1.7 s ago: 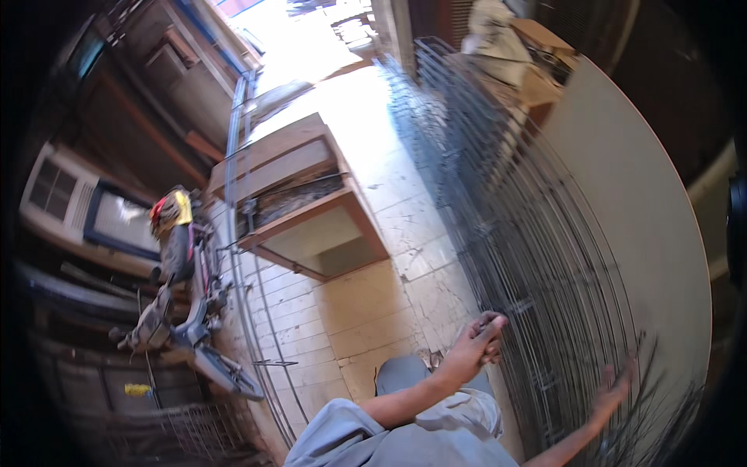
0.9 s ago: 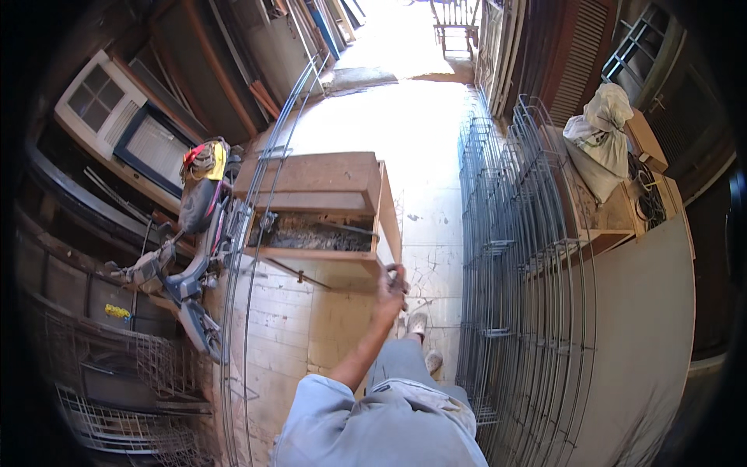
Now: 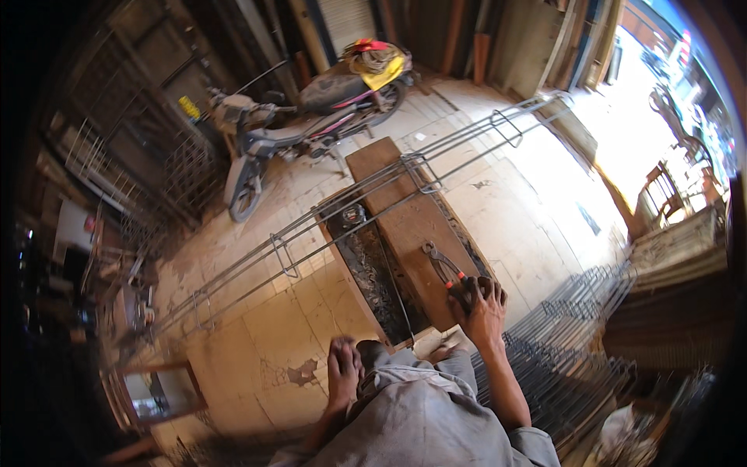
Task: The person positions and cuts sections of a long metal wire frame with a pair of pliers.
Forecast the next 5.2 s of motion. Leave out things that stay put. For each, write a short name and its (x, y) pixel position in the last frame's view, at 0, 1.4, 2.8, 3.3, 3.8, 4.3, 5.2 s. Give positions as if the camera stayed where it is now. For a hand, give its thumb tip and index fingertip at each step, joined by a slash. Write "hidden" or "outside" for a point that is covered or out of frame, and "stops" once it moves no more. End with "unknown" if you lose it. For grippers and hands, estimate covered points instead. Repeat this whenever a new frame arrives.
long metal rebar frame: (344, 212) (344, 212) (413, 186) (421, 177) (411, 186) (461, 142) (421, 173)
left hand: (345, 345)/(353, 344) (404, 208)/(399, 208) (411, 173)/(388, 194) (451, 202)/(446, 216) (423, 203)/(416, 215) (418, 215)/(413, 219) (430, 202)/(425, 207)
right hand: (457, 300)/(471, 280) (597, 135)/(587, 138) (580, 104)/(574, 111) (569, 137)/(566, 143) (593, 123)/(588, 125) (575, 103)/(571, 110) (579, 116)/(577, 108)

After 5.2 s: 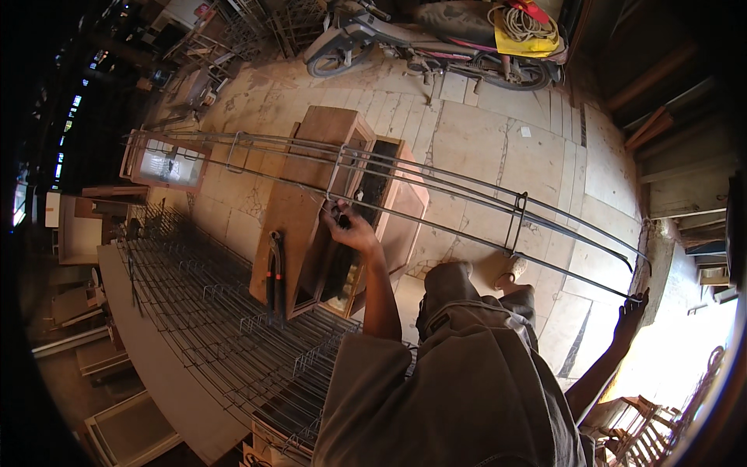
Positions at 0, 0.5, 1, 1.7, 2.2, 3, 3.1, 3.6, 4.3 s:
long metal rebar frame: (342, 173) (351, 175) (366, 173) (356, 173) (379, 173) (382, 175) (384, 177) (399, 178) (361, 175)
left hand: (338, 202)/(334, 202) (322, 207)/(319, 200) (333, 195)/(320, 194) (515, 188)/(498, 179) (524, 209)/(515, 192) (527, 204)/(524, 193) stops
right hand: (633, 301)/(645, 290) (635, 295)/(639, 286) (632, 294)/(636, 289) (635, 299)/(642, 289) (645, 294)/(638, 306) (630, 297)/(627, 306) (627, 295)/(626, 304) (638, 293)/(630, 304) (620, 293)/(631, 286)

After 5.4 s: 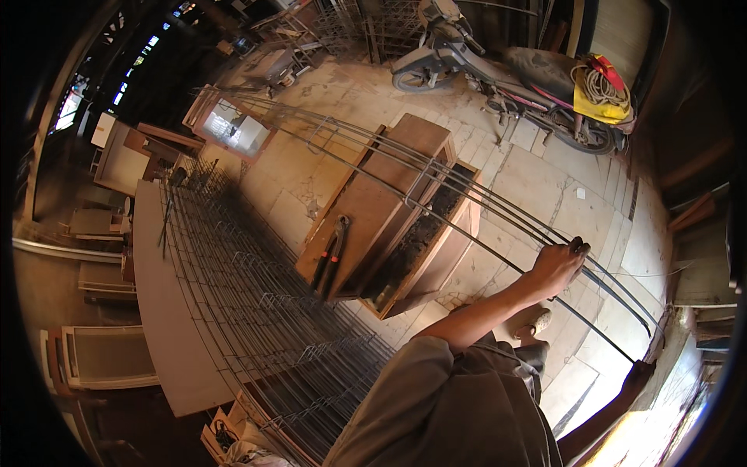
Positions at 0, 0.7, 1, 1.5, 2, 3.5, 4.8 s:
left hand: (576, 265)/(579, 249) (580, 265)/(580, 251) (579, 266)/(581, 249) (578, 266)/(580, 250) (581, 266)/(581, 251) (577, 263)/(572, 247) (525, 327)/(532, 308)
right hand: (647, 362)/(645, 364) (648, 358)/(645, 359) (648, 356)/(646, 357) (649, 353)/(646, 354) (650, 350)/(646, 350) (657, 359)/(653, 354) (545, 350)/(546, 338)

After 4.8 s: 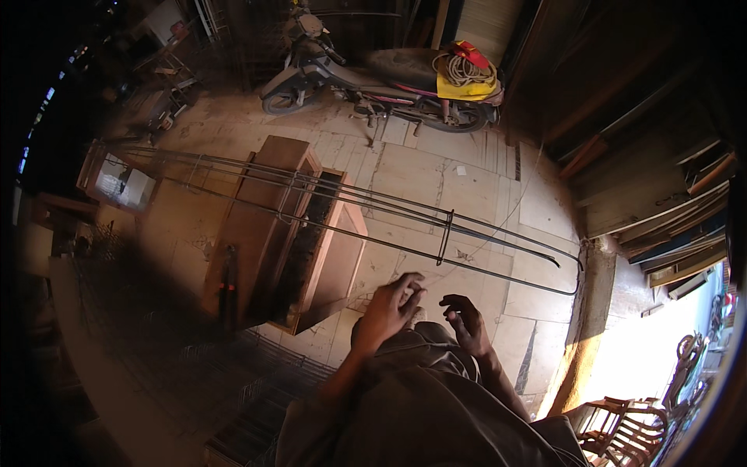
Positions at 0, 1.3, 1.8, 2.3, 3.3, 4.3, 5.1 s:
pliers with black and orange handles: (228, 286) (233, 287) (260, 301) (466, 317) (473, 281) (467, 288) (469, 316)
left hand: (420, 297)/(420, 278) (166, 351)/(177, 344) (210, 262)/(222, 260) (354, 282)/(365, 290) (441, 261)/(448, 268) (442, 264)/(452, 270) (422, 280)/(420, 294)
right hand: (451, 311)/(449, 301) (223, 324)/(226, 306) (286, 333)/(280, 304) (467, 357)/(474, 355) (497, 321)/(499, 310) (472, 320)/(492, 323) (490, 339)/(488, 337)

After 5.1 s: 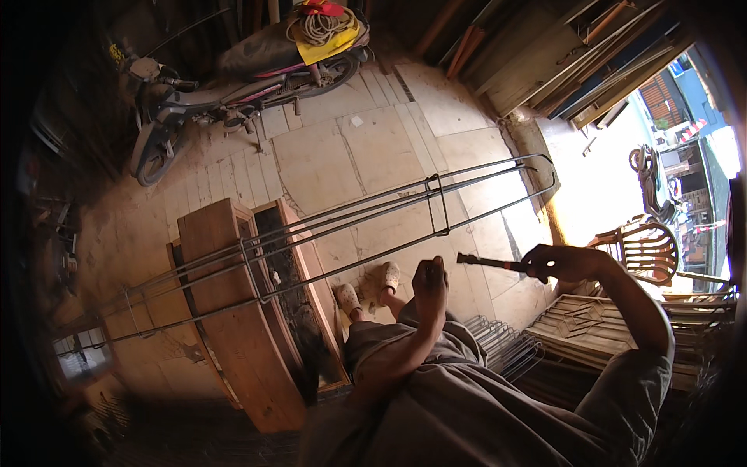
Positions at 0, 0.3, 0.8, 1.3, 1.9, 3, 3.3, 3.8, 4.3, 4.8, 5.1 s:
long metal rebar frame: (254, 266) (254, 266) (266, 257) (258, 257) (247, 269) (220, 263) (217, 262) (217, 258) (217, 257) (216, 258) (225, 245)
pliers with black and orange handles: (504, 265) (494, 291) (524, 254) (530, 226) (474, 274) (278, 319) (278, 314) (279, 316) (285, 299) (303, 325) (361, 364)
left hand: (436, 258)/(441, 271) (430, 193)/(446, 208) (442, 179)/(425, 178) (434, 187)/(416, 179) (426, 172)/(410, 168) (255, 291)/(258, 285) (257, 293)/(259, 285) (263, 291)/(267, 276) (260, 293)/(265, 278) (256, 296)/(264, 282) (287, 273)/(286, 263)
right hand: (533, 273)/(525, 270) (509, 303)/(503, 307) (516, 261)/(509, 263) (520, 236)/(514, 235) (475, 291)/(483, 293) (339, 329)/(334, 320) (337, 321)/(327, 313) (325, 335)/(331, 310) (285, 282)/(326, 297) (346, 328)/(358, 326) (402, 360)/(406, 359)

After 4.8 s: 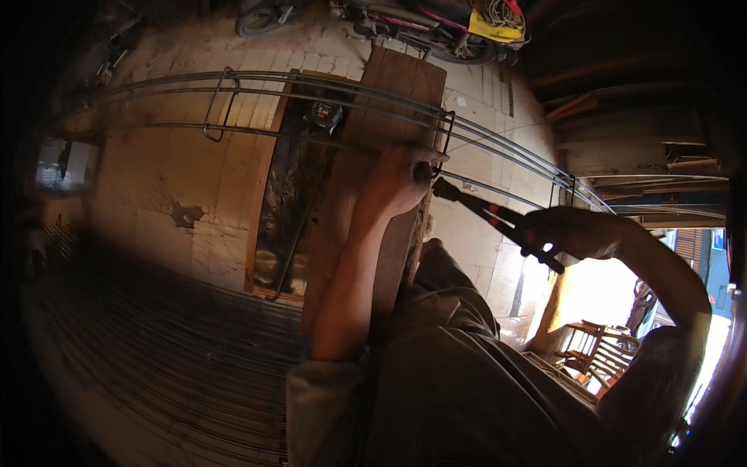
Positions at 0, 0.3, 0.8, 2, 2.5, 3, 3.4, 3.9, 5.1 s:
long metal rebar frame: (356, 114) (365, 112) (346, 120) (357, 128) (409, 134) (448, 158) stops
pliers with black and orange handles: (493, 215) (474, 290) (461, 279) (461, 282) (399, 239) (423, 256) (449, 242) stops
left hand: (429, 166)/(444, 159) (461, 168)/(461, 159) (440, 151)/(442, 146) (442, 131)/(438, 109) (445, 125)/(440, 100) (526, 218)/(518, 195) (579, 325)/(581, 315) (592, 329)/(587, 322) (622, 241)/(620, 241)
right hand: (529, 237)/(522, 244) (495, 306)/(492, 307) (476, 298)/(474, 301) (465, 306)/(457, 289) (394, 284)/(394, 267) (410, 296)/(407, 272) (590, 329)/(591, 306) (626, 313)/(623, 314) (640, 170)/(637, 165)

